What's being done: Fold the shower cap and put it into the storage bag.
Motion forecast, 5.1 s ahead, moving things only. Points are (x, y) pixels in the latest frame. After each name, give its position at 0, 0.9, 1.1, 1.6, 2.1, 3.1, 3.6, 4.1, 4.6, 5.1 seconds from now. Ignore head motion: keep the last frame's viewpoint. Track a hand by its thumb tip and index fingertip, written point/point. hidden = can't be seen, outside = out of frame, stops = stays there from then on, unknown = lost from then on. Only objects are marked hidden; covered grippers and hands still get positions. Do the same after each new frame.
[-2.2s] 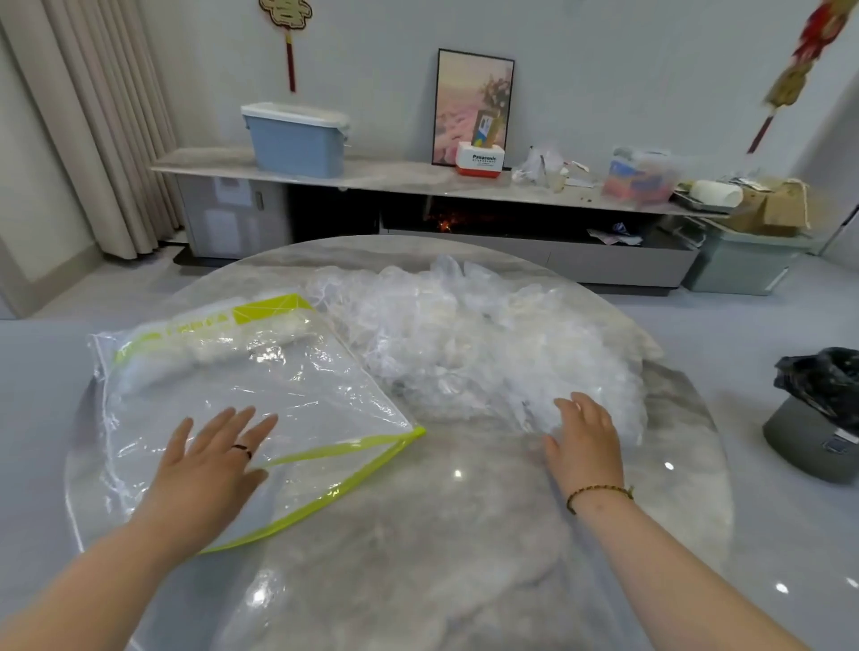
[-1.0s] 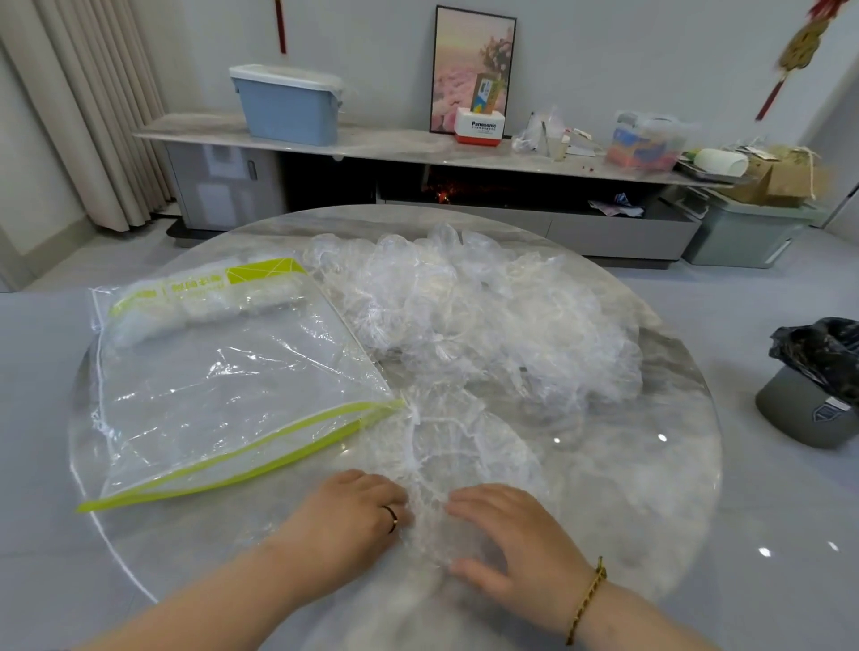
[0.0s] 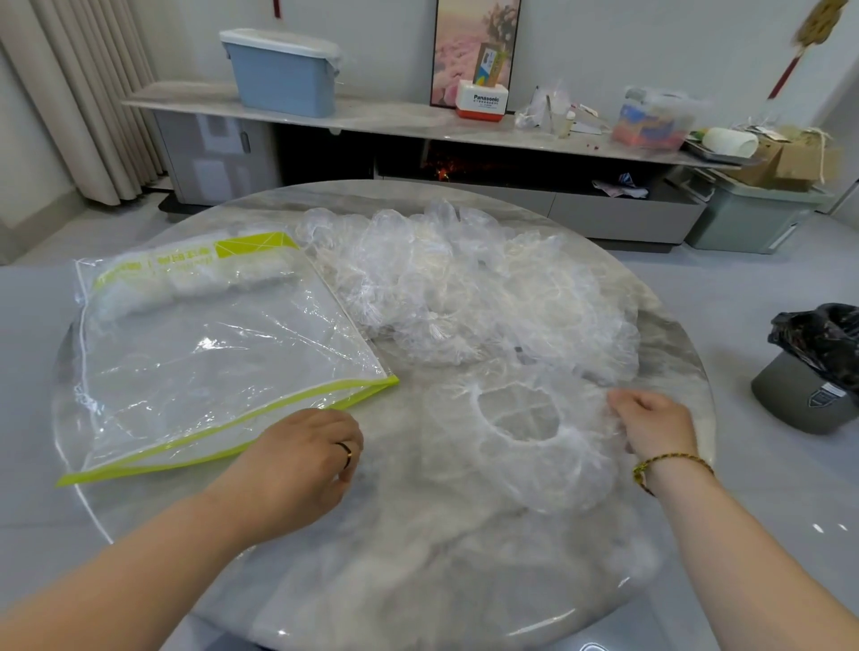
clear plastic shower cap: (510, 436) (461, 471) (424, 485) (404, 490) (390, 489) (399, 493) (390, 499) (400, 506) (412, 468) (416, 448)
clear plastic shower cap: (534, 432) (574, 387) (570, 423) (566, 436) stops
left hand: (348, 473)/(335, 489) (385, 503)/(377, 520) (321, 492)/(344, 503) (356, 526)/(372, 521) (317, 453)/(324, 465) (415, 502)/(395, 473) (352, 466)/(340, 489) (388, 506)/(354, 518) (414, 549)/(398, 535) (393, 455)/(383, 455)
right hand: (608, 390)/(598, 401) (661, 399)/(669, 366) (637, 412)/(661, 375) (471, 560)/(420, 470) (437, 465)/(474, 501) (401, 483)/(408, 499) (446, 491)/(443, 492) (419, 567)/(404, 514) (431, 515)/(415, 512) (435, 449)/(443, 460)

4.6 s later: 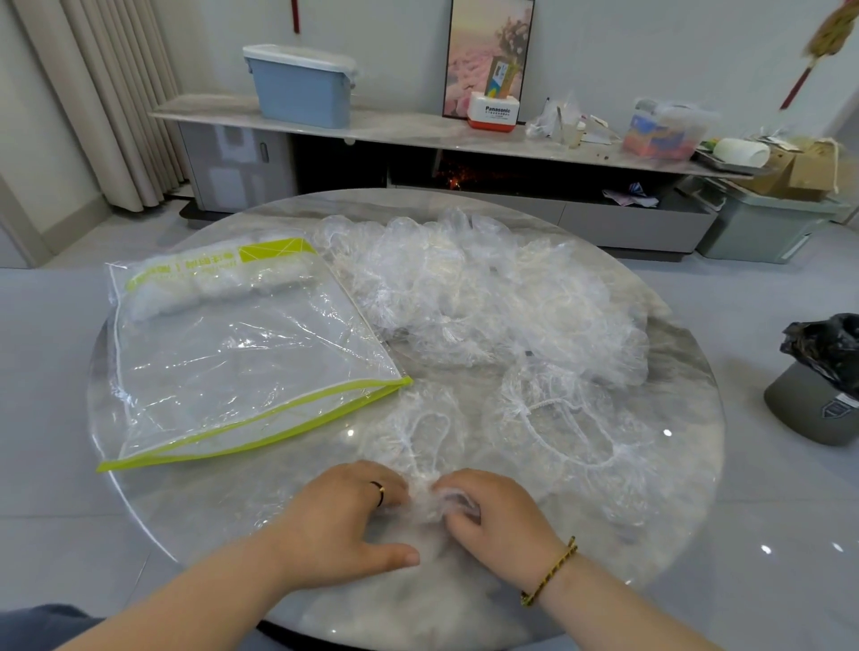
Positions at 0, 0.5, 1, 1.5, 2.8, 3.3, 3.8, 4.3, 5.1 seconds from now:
clear storage bag with green zipper: (244, 346) (244, 346) (244, 346) (244, 346) (244, 346) (244, 346) (244, 346) (245, 342) (303, 404)
clear plastic shower cap: (427, 463) (430, 446) (428, 444) (425, 442) (423, 469) (421, 494) (431, 459) (405, 452) (336, 445)
left hand: (429, 539)/(412, 528) (407, 452)/(398, 450) (409, 443)/(420, 430) (392, 475)/(401, 476) (427, 460)/(414, 415) (416, 465)/(408, 468) (415, 435)/(401, 422) (225, 398)/(227, 357) (191, 368)/(179, 358)
right hand: (445, 507)/(429, 506) (448, 447)/(456, 457) (439, 472)/(435, 448) (439, 479)/(426, 460) (436, 441)/(439, 427) (427, 443)/(435, 422) (426, 436)/(424, 438) (394, 431)/(396, 435) (326, 437)/(333, 437)

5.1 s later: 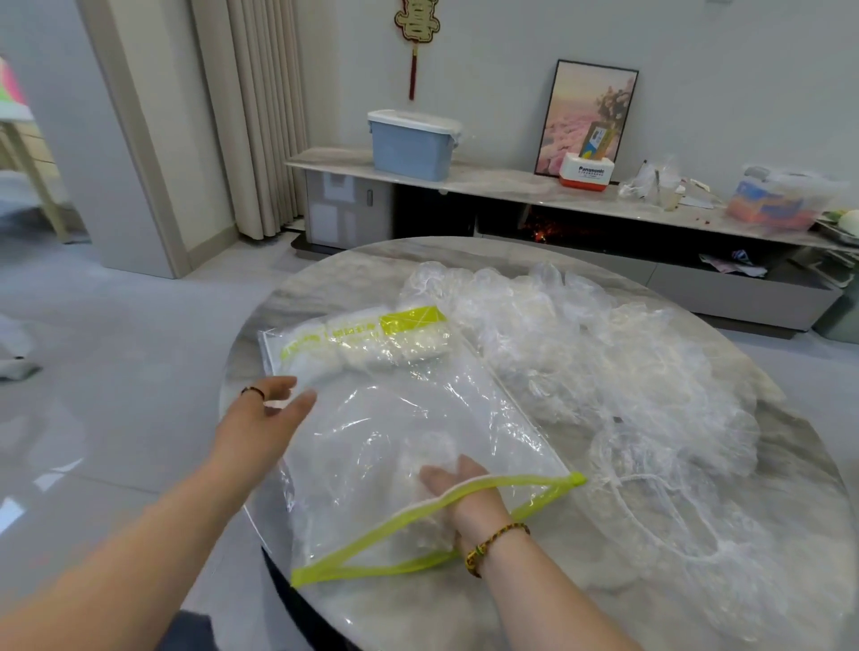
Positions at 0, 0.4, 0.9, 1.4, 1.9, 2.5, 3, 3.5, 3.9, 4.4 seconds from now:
clear storage bag with green zipper: (400, 436) (408, 429) (404, 421) (423, 416) (424, 406) (429, 409) (408, 417) (403, 415) (377, 383) (377, 383)
clear plastic shower cap: (423, 481) (377, 450) (350, 383) (335, 355) (329, 332) (324, 333) hidden hidden hidden hidden
clear plastic shower cap: (671, 521) (671, 521) (671, 521) (671, 521) (671, 521) (671, 521) (671, 521) (671, 521) (666, 512) (568, 548)
left hand: (316, 389)/(305, 378) (310, 390)/(294, 410) (285, 359)/(275, 371) (298, 306)/(302, 314) (303, 316)/(316, 316) (305, 313)/(316, 312) (376, 352)/(361, 316) (416, 541)/(421, 493) (361, 455)/(387, 418) (500, 611)/(526, 573)
right hand: (414, 471)/(421, 472) (380, 432)/(389, 440) (357, 343)/(356, 338) (337, 335)/(356, 334) (321, 315)/(335, 304) (307, 332)/(313, 350) (394, 435)/(390, 404) (583, 573)/(568, 553) (644, 529)/(625, 526) (536, 613)/(524, 591)

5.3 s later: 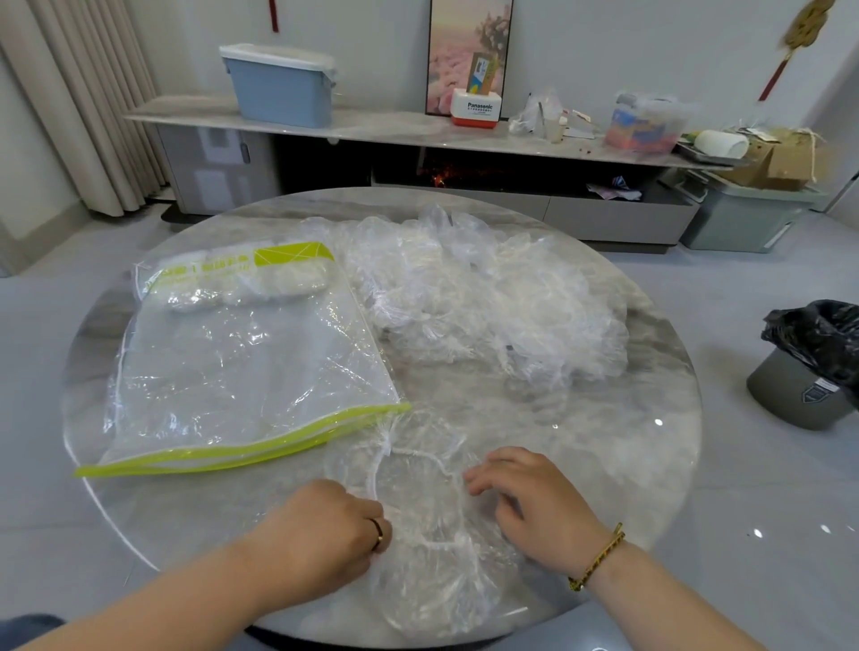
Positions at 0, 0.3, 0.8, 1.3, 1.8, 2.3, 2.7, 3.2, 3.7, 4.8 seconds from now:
clear plastic shower cap: (427, 517) (411, 502) (406, 506) (400, 486) (397, 487) (404, 484) (406, 486) (403, 497) (411, 496) (431, 482)
left hand: (357, 556)/(349, 568) (329, 530)/(335, 527) (328, 509)/(328, 525) (331, 463)/(315, 490) (336, 440)/(313, 469) (398, 472)/(374, 492) (398, 486)/(378, 505) (359, 457)/(366, 453) (402, 499)/(391, 500) (398, 471)/(394, 459)
right hand: (497, 493)/(455, 480) (487, 590)/(452, 470) (454, 632)/(458, 544) (451, 563)/(444, 559) (458, 454)/(456, 464) (413, 494)/(394, 480) (406, 525)/(404, 512) (452, 498)/(446, 494) (418, 576)/(407, 520) (455, 484)/(457, 434)

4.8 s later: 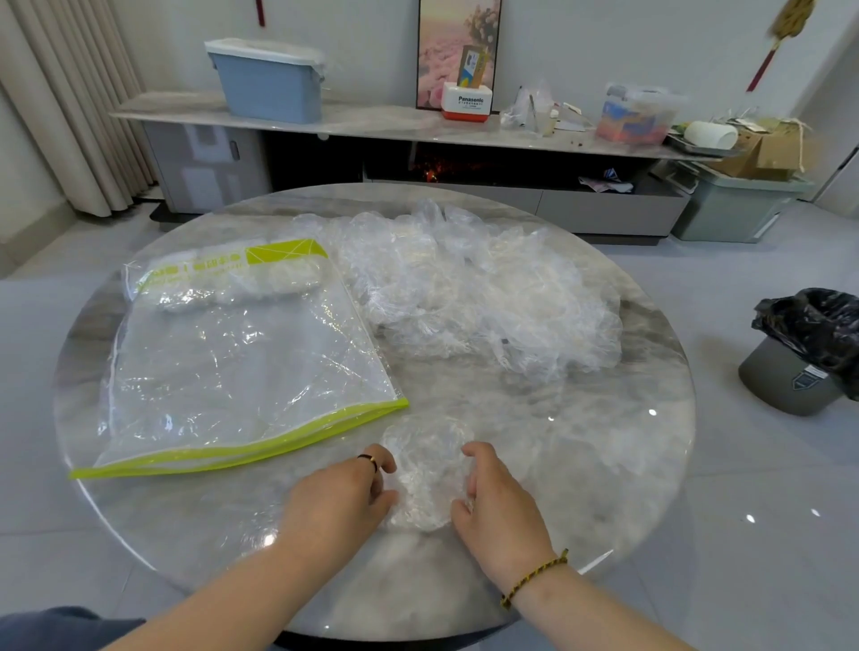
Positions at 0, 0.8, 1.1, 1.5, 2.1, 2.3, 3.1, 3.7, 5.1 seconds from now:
clear plastic shower cap: (429, 477) (442, 467) (437, 461) (431, 483) (439, 484) (439, 484) (432, 486) (433, 474) (404, 470)
left hand: (396, 466)/(392, 454) (412, 535)/(436, 478) (398, 493)/(416, 493) (403, 451)/(405, 455) (433, 484)/(416, 482) (444, 494)/(414, 512) (424, 472)/(407, 473) (371, 446)/(369, 452) (239, 417)/(230, 438)
right hand: (453, 477)/(454, 429) (441, 536)/(434, 504) (452, 494)/(430, 448) (460, 459)/(452, 444) (457, 480)/(436, 450) (451, 489)/(442, 499) (437, 461)/(456, 471) (431, 454)/(434, 422) (404, 435)/(395, 419)

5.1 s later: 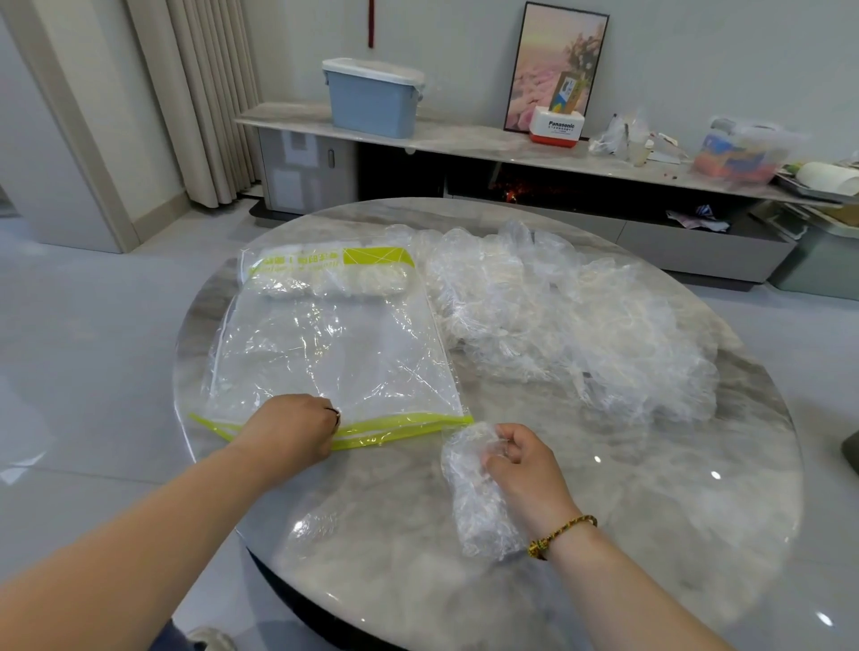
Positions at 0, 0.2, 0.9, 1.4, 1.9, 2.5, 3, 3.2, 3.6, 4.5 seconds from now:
clear storage bag with green zipper: (333, 342) (332, 344) (344, 348) (365, 386) (368, 420) (394, 411) (388, 380) (391, 377) (378, 389) (340, 375)
clear plastic shower cap: (481, 491) (480, 493) (475, 489) (468, 555) (389, 431) (340, 391) (335, 300) (336, 305) (344, 305) hidden
left hand: (329, 411)/(319, 429) (335, 416)/(337, 416) (315, 394)/(317, 398) (361, 416)/(363, 412) (366, 493)/(391, 468) (253, 342)/(244, 370) (280, 336)/(250, 340) (280, 336)/(249, 337) (253, 327)/(226, 323) (385, 473)/(400, 453)
right hand: (482, 456)/(478, 439) (480, 457)/(476, 435) (472, 447)/(469, 435) (440, 509)/(452, 529) (406, 397)/(387, 377) (354, 367)/(345, 350) (327, 286)/(332, 278) (327, 290)/(319, 293) (317, 313)/(325, 311) (613, 428)/(620, 401)

